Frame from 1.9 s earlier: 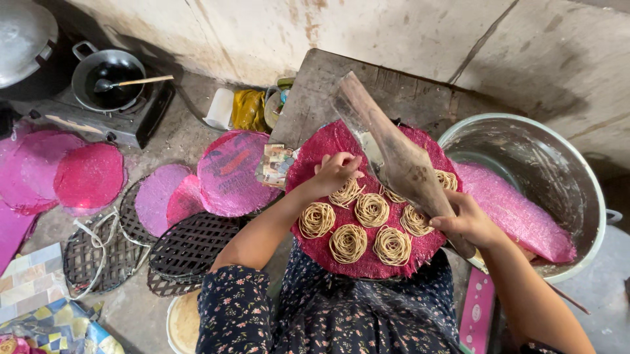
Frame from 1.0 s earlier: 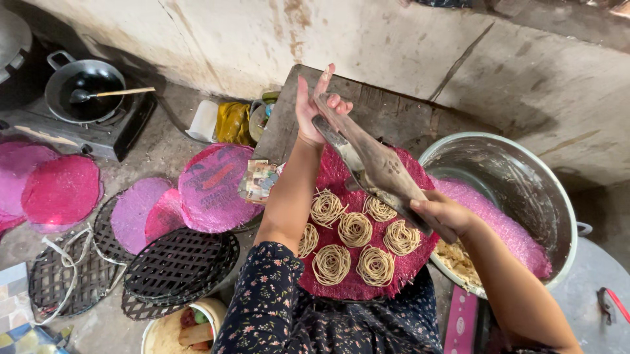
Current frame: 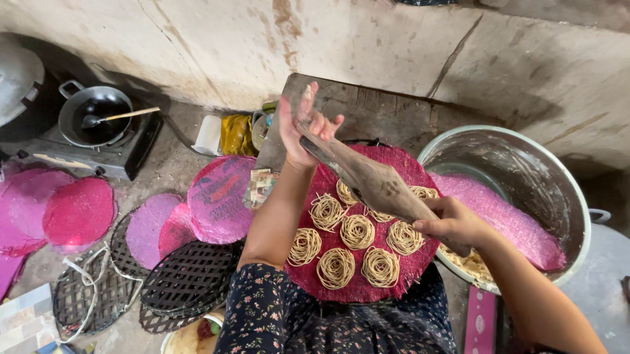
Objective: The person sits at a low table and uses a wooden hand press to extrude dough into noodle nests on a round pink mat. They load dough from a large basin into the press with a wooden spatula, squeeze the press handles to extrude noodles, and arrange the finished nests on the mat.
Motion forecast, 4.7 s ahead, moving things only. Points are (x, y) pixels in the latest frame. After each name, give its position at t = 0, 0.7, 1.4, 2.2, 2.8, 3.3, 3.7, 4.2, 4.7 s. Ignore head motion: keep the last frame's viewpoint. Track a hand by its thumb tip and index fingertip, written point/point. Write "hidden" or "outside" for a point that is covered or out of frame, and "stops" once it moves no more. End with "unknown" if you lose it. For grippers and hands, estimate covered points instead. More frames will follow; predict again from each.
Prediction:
wooden press half with white plunger: (379, 185) (389, 175) (412, 156) (397, 165) (381, 169) (394, 167) (430, 152) (413, 182) (364, 166)
wooden press half with metal cylinder: (359, 192) (376, 179) (391, 167) hidden hidden hidden hidden (395, 190) (351, 181)
left hand: (277, 97)/(314, 80) (357, 170)/(354, 175) (323, 57)/(365, 39) (308, 75)/(340, 59) (294, 85)/(325, 71) (382, 153)/(389, 158) (383, 177)/(385, 167) (327, 96)/(375, 94) (255, 79)/(296, 55)
right hand: (418, 228)/(412, 216) (421, 225)/(416, 208) (448, 192)/(430, 198) (427, 195)/(426, 191) (411, 202)/(414, 185) (430, 205)/(424, 195) (452, 194)/(440, 192) (451, 212)/(418, 219) (405, 190)/(399, 208)

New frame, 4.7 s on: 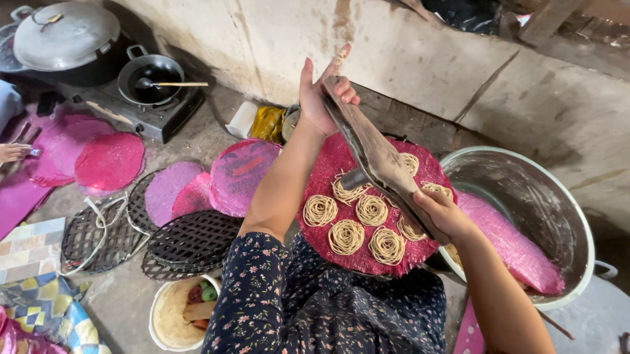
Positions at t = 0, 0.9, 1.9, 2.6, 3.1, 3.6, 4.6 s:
wooden press half with white plunger: (384, 162) (349, 143) (348, 150) (375, 143) (448, 181) (507, 205) (575, 266)
wooden press half with metal cylinder: (368, 174) hidden hidden hidden (426, 181) (483, 213) (426, 208)
left hand: (306, 62)/(346, 50) (256, 69)/(292, 53) (332, 136)/(343, 142) (315, 168)/(311, 160) (323, 151)/(329, 135) (474, 219)/(466, 210) (431, 215)/(441, 205)
right hand: (417, 195)/(407, 212) (387, 173)/(389, 171) (375, 184)/(384, 171) (394, 185)/(400, 175) (454, 235)/(440, 230) (505, 244)/(508, 228) outside

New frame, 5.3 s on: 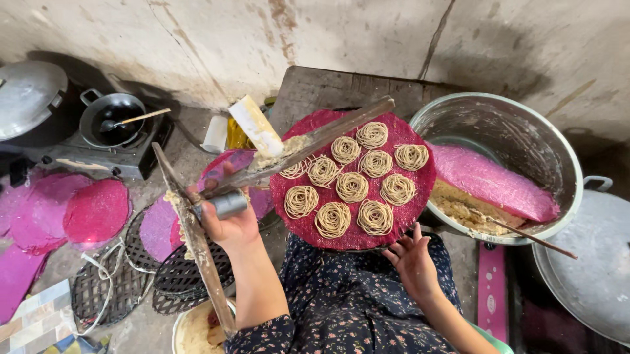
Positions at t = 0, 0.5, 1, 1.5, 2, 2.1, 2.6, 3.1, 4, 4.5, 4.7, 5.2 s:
wooden press half with white plunger: (285, 157) (263, 165) (266, 166) (280, 165) (277, 167) (276, 166) (282, 168) (295, 169) (297, 170) (299, 170) (298, 171) (305, 171)
wooden press half with metal cylinder: (197, 221) (171, 229) (166, 226) (181, 222) (183, 225) (181, 224) (182, 228) (191, 225) (196, 224) (198, 224) (198, 225) (199, 219)
round dark pink mat with noodle nests: (352, 179) (357, 172) (359, 172) (355, 164) stops
loose noodle nest: (293, 168) (293, 168) (293, 168) (293, 168) (293, 168) (293, 168) (293, 168) (293, 168) (329, 204) (333, 187) (327, 190) (453, 168)
left hand: (207, 205)/(194, 189) (184, 218)/(168, 204) (185, 216)/(168, 202) (204, 209)/(184, 194) (204, 209)/(186, 195) (204, 210)/(186, 196) (205, 213)/(186, 198) (213, 213)/(195, 196) (218, 210)/(202, 195) (223, 210)/(208, 195) (221, 211)/(205, 196) (225, 206)/(209, 189)
right hand: (428, 239)/(413, 221) (442, 160)/(426, 167) (416, 129)/(420, 130) (371, 160)/(373, 161) (369, 164)/(370, 164) (368, 160)/(370, 158) (379, 163)/(377, 154) (361, 232)/(366, 219) (336, 213)/(332, 199) (340, 198)/(339, 191) (340, 199)/(338, 192) (462, 180)/(461, 173)

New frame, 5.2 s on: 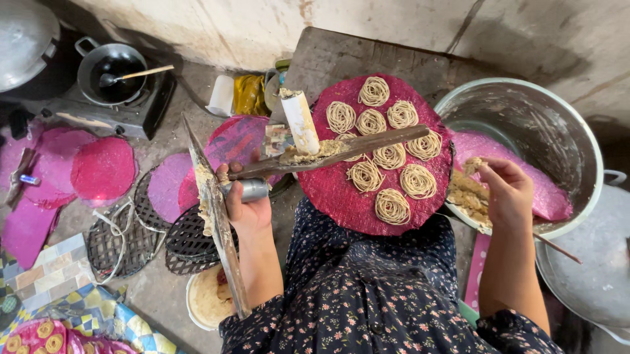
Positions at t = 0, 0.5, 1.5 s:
wooden press half with white plunger: (320, 154) (385, 181) (402, 195)
wooden press half with metal cylinder: (215, 199) (301, 159) (374, 176)
thin wooden spatula: (546, 242) (513, 228) (457, 203)
left hand: (239, 186)/(223, 169) (343, 170)/(331, 142) (369, 147)/(392, 159)
right hand: (476, 168)/(476, 161) (488, 217)/(497, 216) (424, 198)/(432, 202)

